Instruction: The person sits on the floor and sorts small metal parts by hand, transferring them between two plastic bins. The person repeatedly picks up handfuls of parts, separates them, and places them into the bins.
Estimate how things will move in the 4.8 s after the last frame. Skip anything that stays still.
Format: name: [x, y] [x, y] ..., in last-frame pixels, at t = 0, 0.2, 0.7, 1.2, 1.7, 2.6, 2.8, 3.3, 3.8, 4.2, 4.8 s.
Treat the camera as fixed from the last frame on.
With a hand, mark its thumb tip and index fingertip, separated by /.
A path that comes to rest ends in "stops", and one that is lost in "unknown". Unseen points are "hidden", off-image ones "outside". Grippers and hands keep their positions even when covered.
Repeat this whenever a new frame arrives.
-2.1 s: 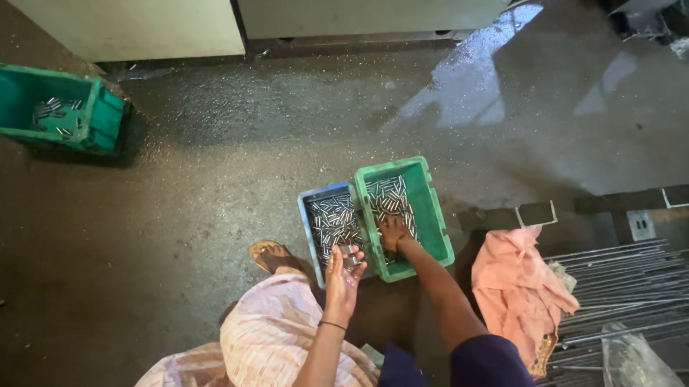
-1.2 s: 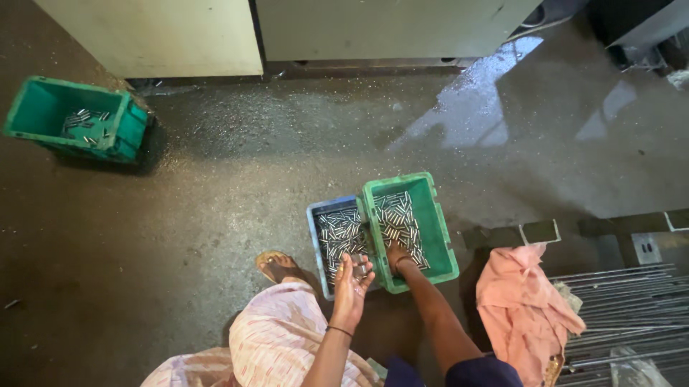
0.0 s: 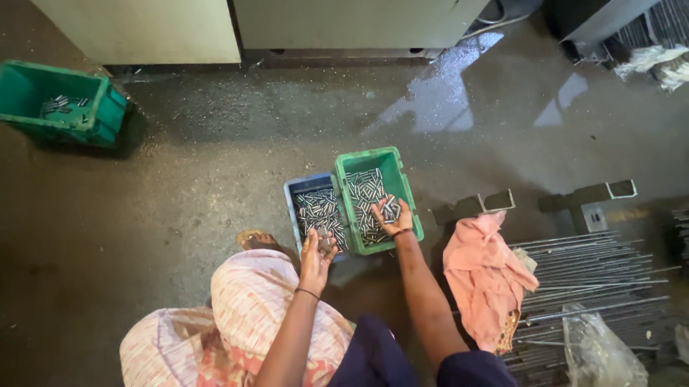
small metal gauge block: [324, 243] [322, 243] [332, 232] [312, 236] [323, 242] [316, 239] [315, 242] [325, 246] [304, 241] [324, 244] [319, 242]
handful of short metal pins: [390, 211] [393, 212] [348, 242] [317, 253] [323, 261] [320, 260] [320, 263] [323, 266] [310, 256] [321, 264] [319, 262]
left hand: [312, 230]/[319, 229] [309, 228]/[319, 230] [322, 226]/[339, 222] [299, 230]/[315, 230] [313, 231]/[333, 240] [305, 231]/[318, 238] [305, 231]/[318, 237] [313, 234]/[329, 241] [288, 231]/[305, 236] [312, 233]/[331, 243] [309, 233]/[322, 240]
right hand: [399, 188]/[389, 187] [404, 189]/[394, 189] [368, 227]/[358, 228] [342, 235]/[333, 233] [341, 236]/[335, 232] [314, 264]/[315, 254] [336, 244]/[332, 238] [343, 239]/[336, 237] [324, 262]/[326, 254] [336, 242]/[333, 238] [330, 263]/[337, 252]

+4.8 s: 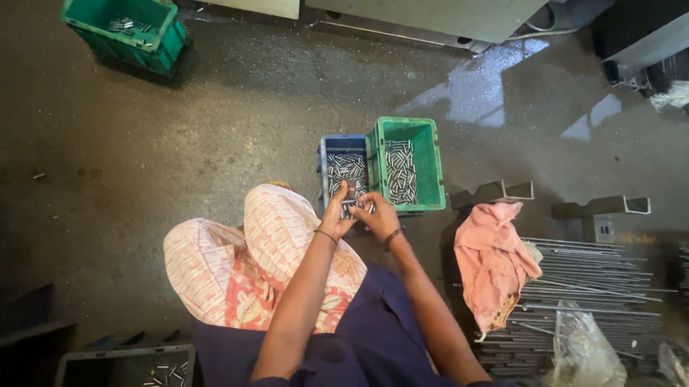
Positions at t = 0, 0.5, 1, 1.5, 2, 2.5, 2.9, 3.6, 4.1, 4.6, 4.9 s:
right hand: [357, 212]/[364, 204] [373, 194]/[366, 191] [368, 196]/[364, 193] [355, 211]/[353, 198] [369, 198]/[364, 196] [375, 191]/[367, 192] [357, 205]/[359, 194] [368, 195]/[364, 191] [381, 187]/[372, 188] [361, 199]/[361, 190] [374, 190]/[367, 189]

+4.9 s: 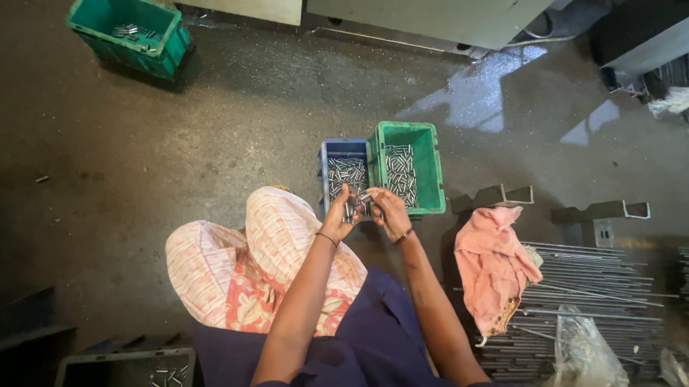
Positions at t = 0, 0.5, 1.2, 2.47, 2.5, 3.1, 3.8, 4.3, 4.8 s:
left hand: [343, 182]/[353, 193] [347, 184]/[357, 194] [345, 183]/[354, 193] [332, 180]/[349, 190] [331, 180]/[348, 190] [343, 182]/[359, 192] [348, 183]/[365, 188] [347, 183]/[373, 189] [346, 187]/[359, 195]
right hand: [375, 194]/[368, 193] [365, 201]/[363, 194] [354, 209]/[360, 206] [352, 213]/[358, 208] [353, 212]/[358, 208] [366, 196]/[360, 194] [362, 206]/[364, 198] [370, 201]/[366, 200] [367, 198]/[364, 200]

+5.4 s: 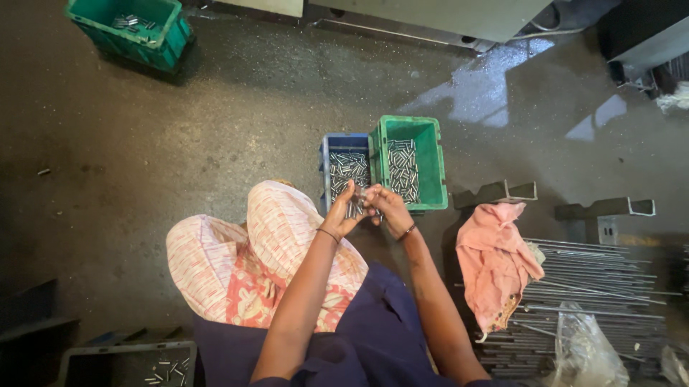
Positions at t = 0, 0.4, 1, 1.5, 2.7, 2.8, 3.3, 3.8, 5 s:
small metal gauge block: [357, 192] [357, 193] [343, 185] [349, 188] stops
handful of short metal pins: [354, 207] [353, 208] [343, 200] [347, 203] stops
left hand: [350, 181]/[372, 188] [351, 180]/[373, 186] [329, 172]/[355, 167] [338, 176]/[366, 176] stops

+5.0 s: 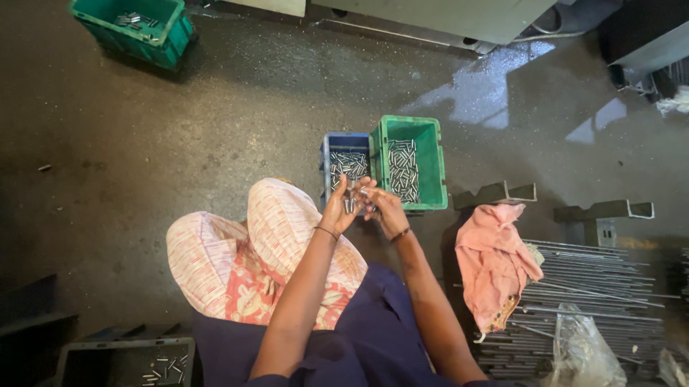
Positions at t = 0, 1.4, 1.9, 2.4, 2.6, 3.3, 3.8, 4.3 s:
handful of short metal pins: [348, 203] [352, 205] [347, 204] [351, 205] [350, 204] [349, 203] [360, 202] [379, 187]
left hand: [341, 174]/[369, 179] [342, 175]/[368, 179] [342, 175]/[369, 179] [345, 177]/[371, 182] [345, 177]/[370, 181] [341, 175]/[368, 180] [350, 177]/[373, 185] [336, 175]/[349, 175]
right hand: [371, 194]/[363, 193] [369, 206]/[367, 211] [357, 206]/[354, 202] [365, 195]/[361, 190] [365, 194]/[361, 188] [351, 210]/[356, 203] [366, 195]/[361, 191] [382, 168]/[380, 161]

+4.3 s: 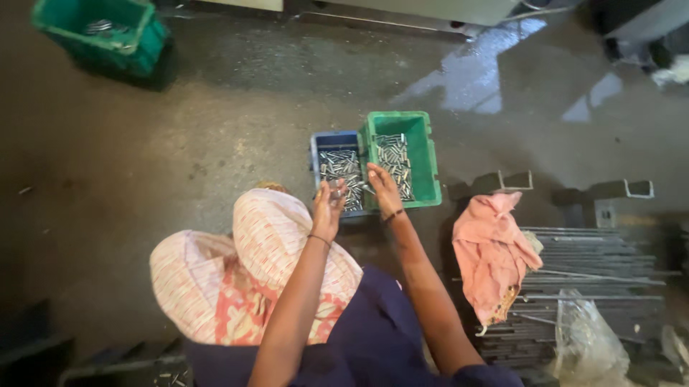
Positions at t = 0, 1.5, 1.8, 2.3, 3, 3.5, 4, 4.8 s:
small metal gauge block: [334, 192] [349, 197] [347, 195] [351, 192] [349, 188] [332, 190] [339, 183] [346, 182]
handful of short metal pins: hidden hidden hidden hidden [402, 171] [412, 166] [348, 193] [343, 199]
left hand: [323, 180]/[337, 179] [336, 187]/[346, 187] [336, 185]/[345, 186] [338, 184]/[346, 185] [337, 177]/[345, 179] [321, 179]/[329, 180] [327, 172]/[342, 172] [338, 170]/[352, 179]
right hand: [370, 170]/[368, 161] [373, 201]/[368, 181] [375, 211]/[369, 188] [369, 208]/[370, 193] [399, 159]/[405, 155] [419, 143]/[414, 141] [367, 177]/[355, 176] [361, 181]/[357, 178]

